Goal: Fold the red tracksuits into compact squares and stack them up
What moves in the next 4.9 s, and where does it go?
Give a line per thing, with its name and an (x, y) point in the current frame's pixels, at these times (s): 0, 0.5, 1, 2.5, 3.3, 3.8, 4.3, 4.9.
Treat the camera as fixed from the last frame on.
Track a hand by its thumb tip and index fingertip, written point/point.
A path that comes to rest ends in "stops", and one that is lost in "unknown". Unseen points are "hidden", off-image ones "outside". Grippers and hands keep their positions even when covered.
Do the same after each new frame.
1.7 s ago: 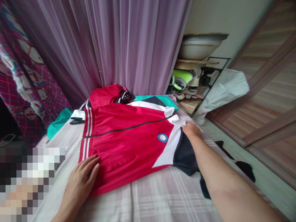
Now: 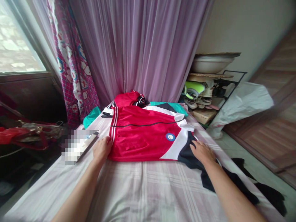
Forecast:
right hand: (191, 144)/(191, 141) (195, 135)/(198, 132) (182, 127)/(186, 126) unknown

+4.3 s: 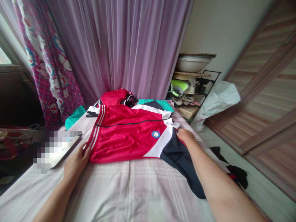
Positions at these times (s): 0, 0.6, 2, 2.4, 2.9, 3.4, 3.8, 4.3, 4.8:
left hand: (89, 147)/(87, 143) (90, 147)/(87, 143) (99, 145)/(101, 141) (119, 144)/(119, 136) (120, 146)/(121, 137) (121, 145)/(121, 137) (120, 144)/(121, 137) (113, 139)/(114, 133) (102, 136)/(103, 131)

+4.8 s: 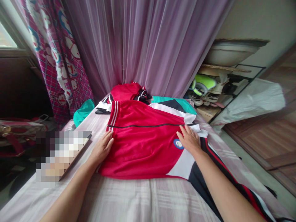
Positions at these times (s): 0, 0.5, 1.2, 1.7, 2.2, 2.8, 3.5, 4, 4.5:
left hand: (113, 140)/(114, 132) (113, 139)/(113, 133) (116, 176)/(116, 155) (111, 173)/(111, 162) (110, 170)/(110, 170) (110, 173)/(113, 161) (106, 172)/(112, 161) (107, 171)/(110, 164) (108, 170)/(111, 163)
right hand: (177, 133)/(178, 127) (167, 147)/(167, 136) (180, 154)/(175, 150) (187, 156)/(181, 153) (187, 156)/(181, 153) (187, 156)/(180, 153) (188, 157)/(181, 154) (188, 158)/(181, 155) (215, 160)/(211, 157)

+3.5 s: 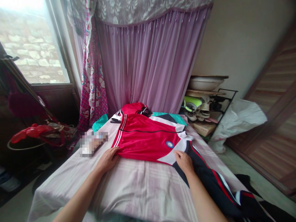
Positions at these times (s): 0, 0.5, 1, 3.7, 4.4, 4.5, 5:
red tracksuit jacket with navy sleeves: (150, 137) (150, 137) (149, 138) (151, 131) (149, 131) (149, 131) (151, 138)
left hand: (117, 155)/(121, 150) (118, 153)/(120, 152) (119, 153)/(120, 151) (119, 137)/(116, 136) (119, 136)/(116, 136) (118, 135)/(116, 136) (113, 141)/(112, 142)
right hand: (176, 153)/(172, 152) (176, 153)/(172, 152) (196, 156)/(196, 155) (197, 139)/(197, 138) (186, 134)/(187, 137) (190, 134)/(189, 136) (201, 160)/(205, 164)

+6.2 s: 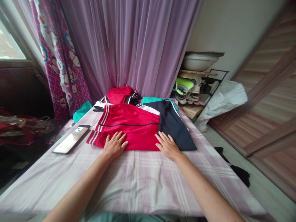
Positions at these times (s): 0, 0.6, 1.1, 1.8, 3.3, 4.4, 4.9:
left hand: (126, 142)/(125, 135) (107, 142)/(108, 135) (108, 143)/(111, 139) (109, 143)/(111, 137) (99, 136)/(94, 139) (100, 133)/(100, 128) (112, 141)/(111, 134)
right hand: (157, 144)/(156, 135) (176, 143)/(174, 137) (178, 142)/(176, 138) (190, 141)/(191, 138) (163, 145)/(163, 139) (163, 144)/(163, 138) (144, 141)/(144, 132)

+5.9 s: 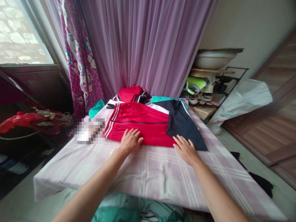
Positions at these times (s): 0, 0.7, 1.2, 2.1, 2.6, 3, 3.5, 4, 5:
left hand: (141, 138)/(140, 133) (128, 138)/(127, 133) (128, 138)/(127, 133) (130, 131)/(130, 132) (130, 132)/(130, 132) (130, 131)/(130, 132) (130, 130)/(129, 131) (129, 130)/(129, 130) (123, 135)/(123, 133)
right hand: (175, 144)/(173, 138) (181, 141)/(179, 136) (190, 142)/(190, 138) (170, 105)/(175, 104) (169, 98)/(169, 96) (163, 116)/(163, 113) (175, 127)/(175, 122) (183, 136)/(181, 132) (196, 138)/(200, 140)

